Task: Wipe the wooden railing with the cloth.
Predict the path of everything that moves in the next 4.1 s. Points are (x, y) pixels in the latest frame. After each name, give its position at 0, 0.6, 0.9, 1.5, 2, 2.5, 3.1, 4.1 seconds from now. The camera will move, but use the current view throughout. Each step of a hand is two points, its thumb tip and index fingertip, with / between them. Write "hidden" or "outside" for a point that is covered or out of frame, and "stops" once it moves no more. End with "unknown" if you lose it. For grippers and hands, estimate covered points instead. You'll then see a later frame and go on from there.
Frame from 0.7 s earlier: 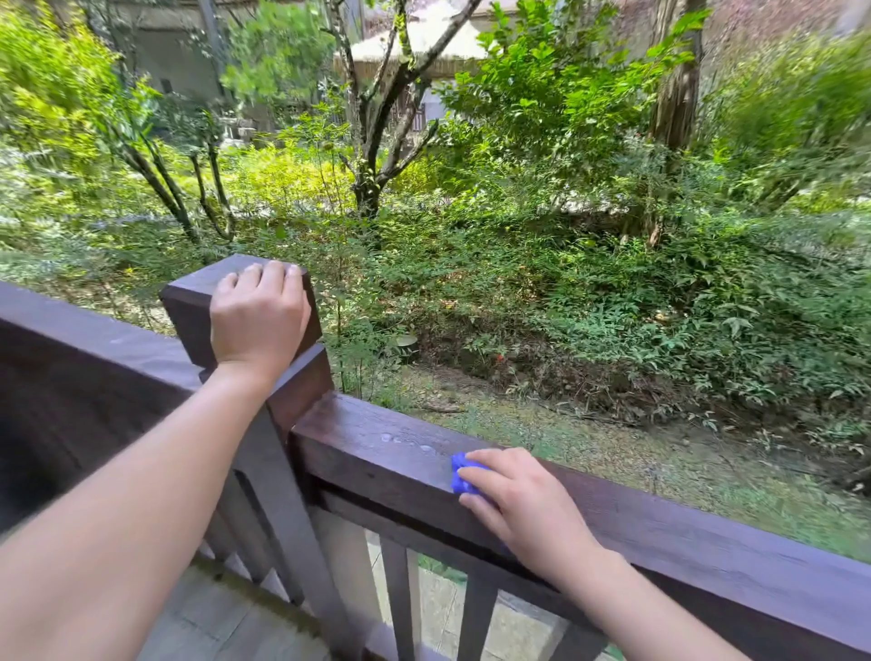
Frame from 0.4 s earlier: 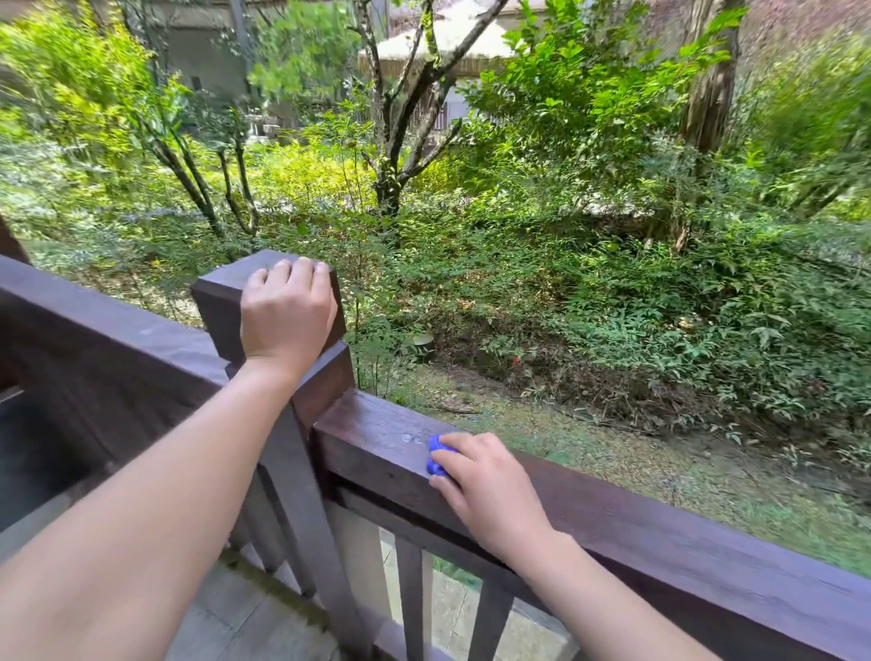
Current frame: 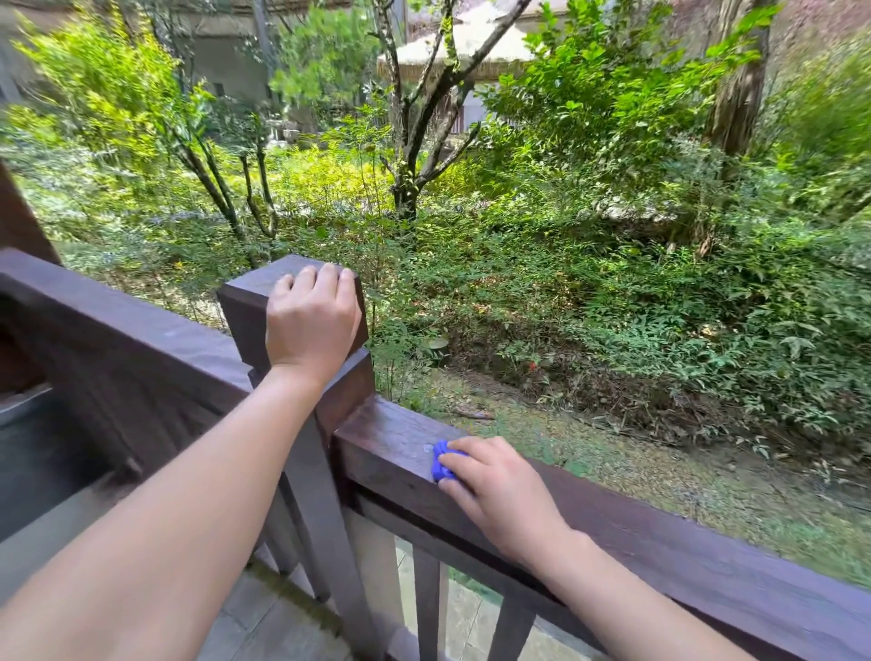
blue cloth: (444, 462) (394, 441) (390, 405) (418, 437) (352, 433) (463, 444) (598, 482) outside
left hand: (342, 283)/(341, 275) (340, 284)/(343, 278) (339, 283)/(343, 280) (337, 287)/(342, 280) (332, 293)/(340, 284) (389, 393)/(389, 352) (514, 436)/(499, 376) (789, 531)/(750, 437)
right hand: (445, 480)/(448, 474) (394, 458)/(399, 452) (384, 415)/(394, 412) (415, 443)/(421, 444) (353, 445)/(363, 444) (449, 428)/(457, 426) (584, 467)/(581, 458) outside

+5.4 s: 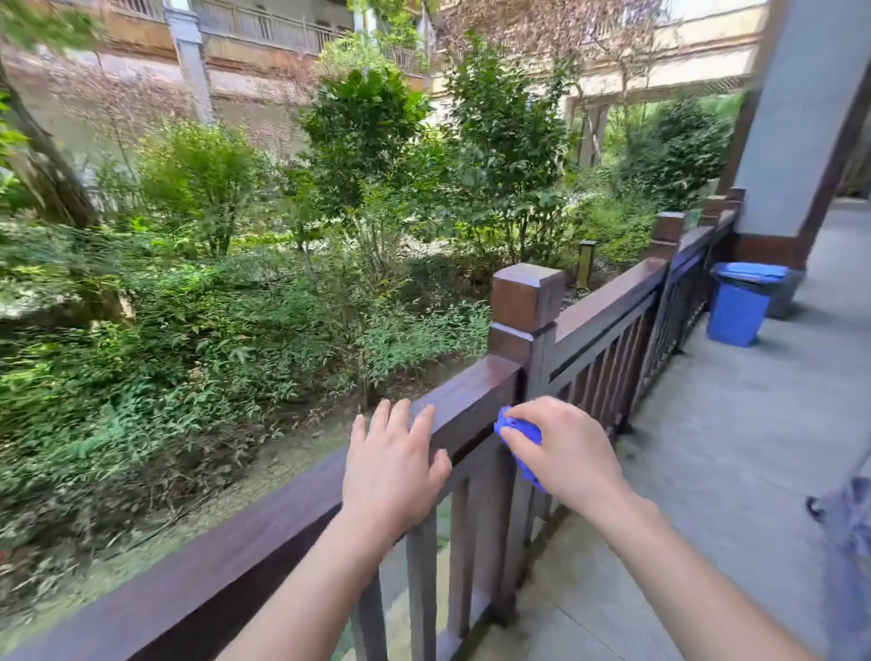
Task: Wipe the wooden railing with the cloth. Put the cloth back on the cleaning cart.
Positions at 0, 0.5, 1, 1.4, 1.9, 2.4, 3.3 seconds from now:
blue cloth: (520, 439) (728, 416) (787, 388) (793, 347) (854, 331) outside outside
left hand: (443, 447)/(428, 403) (641, 411)/(626, 376) (710, 381)/(700, 358) (729, 346)/(723, 330) (792, 324)/(787, 312) (844, 314)/(845, 306) outside
right hand: (507, 427)/(506, 420) (713, 403)/(711, 398) (779, 379)/(778, 382) (787, 341)/(785, 340) (846, 327)/(847, 328) outside outside

